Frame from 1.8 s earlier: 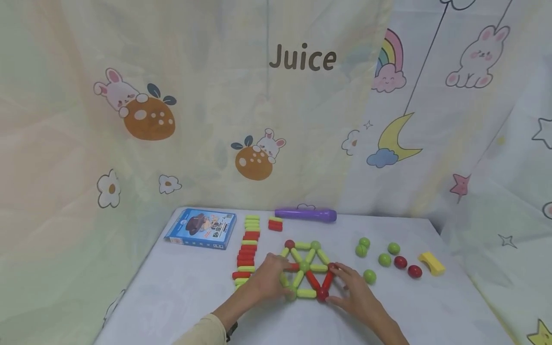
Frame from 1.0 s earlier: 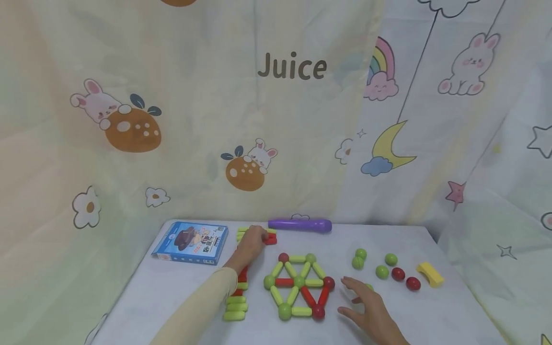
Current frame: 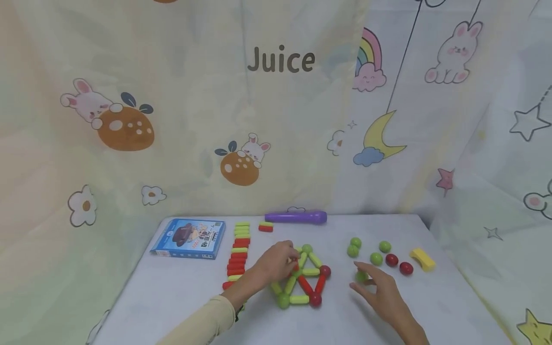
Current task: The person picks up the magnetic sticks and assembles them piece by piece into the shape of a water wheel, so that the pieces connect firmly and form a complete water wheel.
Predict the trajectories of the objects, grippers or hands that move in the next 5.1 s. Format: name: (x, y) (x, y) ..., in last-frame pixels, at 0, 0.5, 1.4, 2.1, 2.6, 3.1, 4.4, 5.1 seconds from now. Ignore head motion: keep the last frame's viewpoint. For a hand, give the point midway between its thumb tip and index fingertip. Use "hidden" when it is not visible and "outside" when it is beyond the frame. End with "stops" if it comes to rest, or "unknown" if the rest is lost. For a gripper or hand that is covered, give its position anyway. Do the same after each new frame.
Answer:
green magnetic ball: (362, 277) (362, 276) (301, 255) stops
red magnetic stick: (266, 229) (266, 229) (266, 229) (266, 229) (266, 229) (266, 229) (267, 230) (269, 240)
left hand: (301, 265) (304, 271) (299, 266) (301, 265) (302, 267) (297, 263) (266, 231) (273, 250)
right hand: (355, 276) (360, 274) (302, 257) (302, 255) (373, 256) (376, 258) (322, 299) (321, 302)

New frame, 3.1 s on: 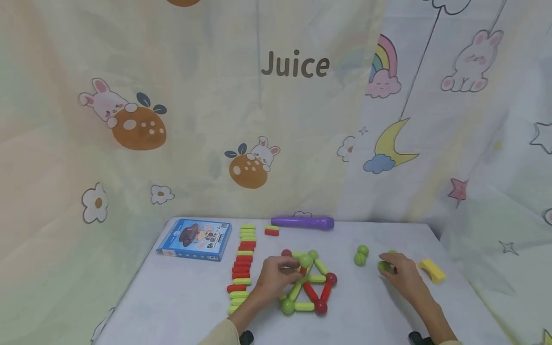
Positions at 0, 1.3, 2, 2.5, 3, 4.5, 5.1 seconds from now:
red magnetic stick: (272, 233) (273, 234) (275, 245) (277, 253) (299, 274) stops
left hand: (303, 269) (272, 235) (279, 255) (276, 255) (297, 276) (271, 230) (269, 231)
right hand: (385, 268) (328, 308) (327, 311) (326, 305) (324, 298) stops

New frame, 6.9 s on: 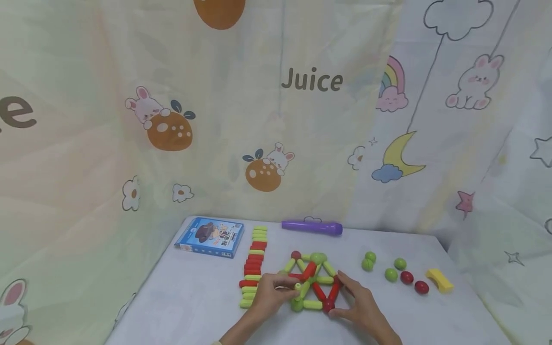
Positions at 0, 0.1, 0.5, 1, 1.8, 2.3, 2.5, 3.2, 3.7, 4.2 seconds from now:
green magnetic stick: (298, 290) (299, 292) (303, 288) (312, 282) (316, 277) (318, 278) (318, 277) (338, 280) stops
green magnetic ball: (391, 275) (391, 275) (391, 275) (379, 273) (348, 267) (320, 275) (318, 272) (340, 268) stops
left hand: (302, 289) (304, 291) (307, 291) (314, 291) (314, 293) (315, 293) (314, 293) (298, 285) (311, 304) (273, 289)
right hand: (334, 294) (335, 294) (336, 290) (368, 271) (350, 275) (319, 287) (317, 287) (333, 299) (339, 297) (349, 295)

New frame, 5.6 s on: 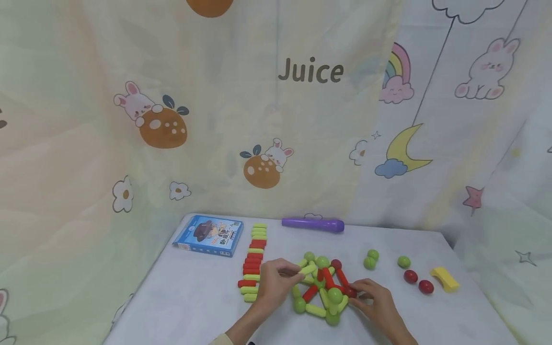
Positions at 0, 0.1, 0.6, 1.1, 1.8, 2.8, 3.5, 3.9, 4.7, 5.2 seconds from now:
green magnetic stick: (308, 269) (309, 269) (311, 270) (330, 279) stops
green magnetic stick: (251, 298) (251, 298) (251, 298) (251, 298) (255, 297) (289, 293) (299, 294) (332, 311) stops
green magnetic ball: (369, 263) (369, 263) (369, 263) (369, 263) (369, 263) (369, 263) (369, 263) (369, 263) (376, 265) (341, 303)
left hand: (305, 273) (308, 273) (312, 274) (264, 289) (253, 303) (296, 295) (304, 287) (293, 278) (300, 295) (305, 298)
right hand: (351, 296) (351, 296) (351, 296) (351, 296) (351, 296) (351, 296) (352, 294) (355, 282) (377, 266) (345, 303)

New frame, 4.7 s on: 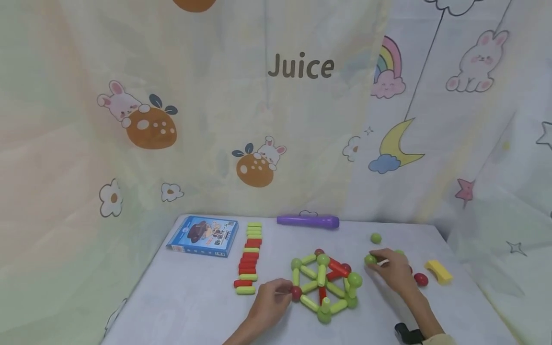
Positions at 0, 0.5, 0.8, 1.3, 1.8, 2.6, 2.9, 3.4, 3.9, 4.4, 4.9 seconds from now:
green magnetic ball: (371, 261) (337, 301) (329, 304) (328, 301) (329, 297) stops
green magnetic stick: (245, 290) (245, 290) (245, 290) (245, 290) (245, 290) (245, 290) (245, 290) (246, 288) (253, 292) (303, 271) (312, 266)
left hand: (296, 293) (301, 296) (301, 294) (313, 289) (320, 290) (316, 290) (289, 289) (249, 292) (255, 296) (304, 275) (312, 269)
right hand: (372, 261) (340, 300) (330, 305) (328, 303) (329, 299) (355, 280) (392, 233) (384, 249) (373, 251) (358, 288) (353, 289)

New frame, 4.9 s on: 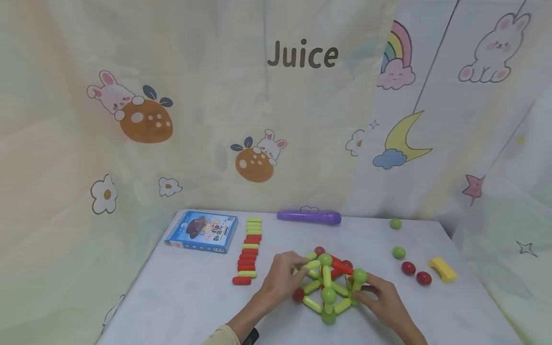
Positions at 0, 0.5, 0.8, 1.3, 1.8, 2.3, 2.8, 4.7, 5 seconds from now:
red magnetic stick: (241, 281) (241, 281) (241, 281) (241, 281) (241, 281) (280, 280) (296, 285) (325, 301) (325, 301)
left hand: (312, 268) (313, 268) (315, 269) (247, 274) (240, 285) (280, 276) (303, 282) (302, 295) (302, 293)
right hand: (354, 288) (354, 289) (355, 290) (354, 290) (354, 291) (354, 290) (355, 291) (397, 225) (390, 224)

